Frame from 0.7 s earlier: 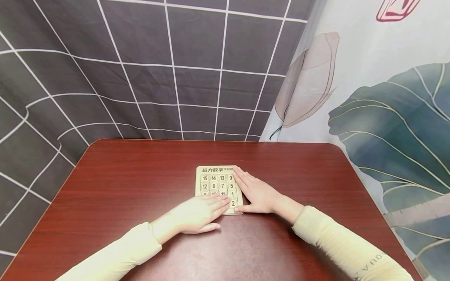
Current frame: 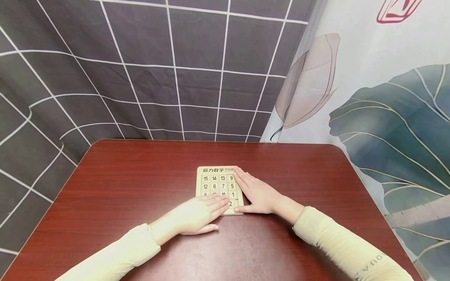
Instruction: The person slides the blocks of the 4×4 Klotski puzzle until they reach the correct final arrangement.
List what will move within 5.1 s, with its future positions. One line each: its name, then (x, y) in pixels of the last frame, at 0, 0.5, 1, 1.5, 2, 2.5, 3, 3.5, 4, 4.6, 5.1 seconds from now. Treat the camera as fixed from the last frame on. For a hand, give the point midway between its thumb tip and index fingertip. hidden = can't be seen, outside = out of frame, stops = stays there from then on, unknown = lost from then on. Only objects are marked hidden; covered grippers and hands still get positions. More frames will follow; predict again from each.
left hand: (226, 218) (224, 214) (231, 209) (230, 215) (231, 197) (232, 206) (231, 191) (231, 195) (226, 190) (229, 189) (224, 189)

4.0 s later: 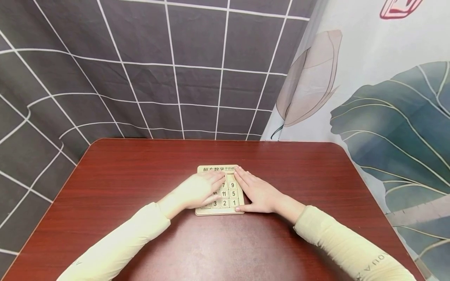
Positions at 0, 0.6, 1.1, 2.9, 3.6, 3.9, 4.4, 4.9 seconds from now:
left hand: (226, 189) (230, 188) (225, 188) (206, 189) (207, 192) (205, 196) (205, 189) (203, 205)

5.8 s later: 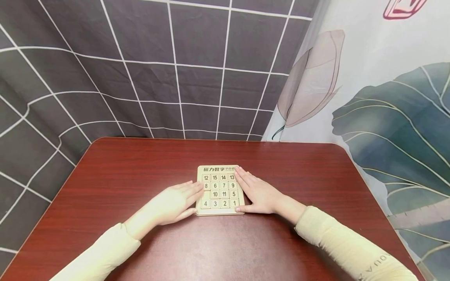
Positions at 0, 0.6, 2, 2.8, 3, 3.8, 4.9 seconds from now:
number 2 tile: (225, 203) (225, 203) (225, 203) (220, 203) (216, 203) hidden hidden
number 1 tile: (235, 203) (235, 203) (235, 203) (235, 203) (235, 203) (234, 203) (226, 203)
number 4 tile: (205, 204) (205, 203) (206, 193) stops
number 3 tile: (215, 204) (215, 204) (206, 203) hidden hidden hidden hidden
left hand: (203, 202) (204, 215) (204, 217) (223, 218) (217, 218) (229, 215) (221, 217)

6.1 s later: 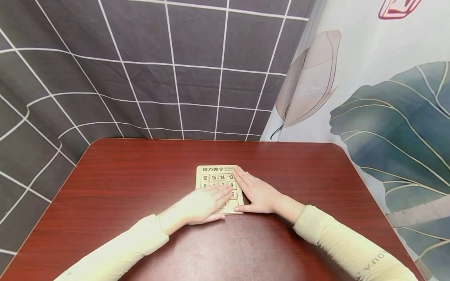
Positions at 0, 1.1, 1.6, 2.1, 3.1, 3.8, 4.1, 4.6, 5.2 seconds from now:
left hand: (232, 207) (230, 199) (230, 197) (231, 203) (232, 197) (224, 188) (230, 188) (223, 185) (217, 187)

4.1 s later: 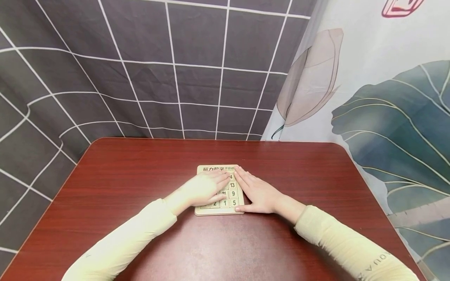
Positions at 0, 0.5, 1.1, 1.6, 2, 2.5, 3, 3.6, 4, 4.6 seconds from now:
number 12 tile: hidden hidden hidden hidden (205, 177) (213, 177) stops
left hand: (230, 188) (224, 185) (218, 187) (217, 187) (203, 190) (212, 189) (207, 195) (205, 192) (204, 194) (204, 202)

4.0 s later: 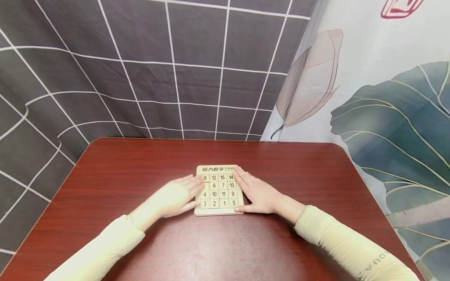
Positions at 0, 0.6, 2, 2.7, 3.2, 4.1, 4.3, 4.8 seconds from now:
number 2 tile: (214, 203) (214, 203) (214, 203) (214, 204) (205, 204) hidden hidden hidden
number 1 tile: (224, 203) (224, 203) (224, 203) (224, 203) (224, 203) (219, 203) (215, 204) hidden
number 3 tile: (205, 204) (205, 204) (205, 195) stops
left hand: (204, 194) (204, 203) (204, 208) (212, 217) (203, 217) (223, 217) (217, 217) (225, 217)

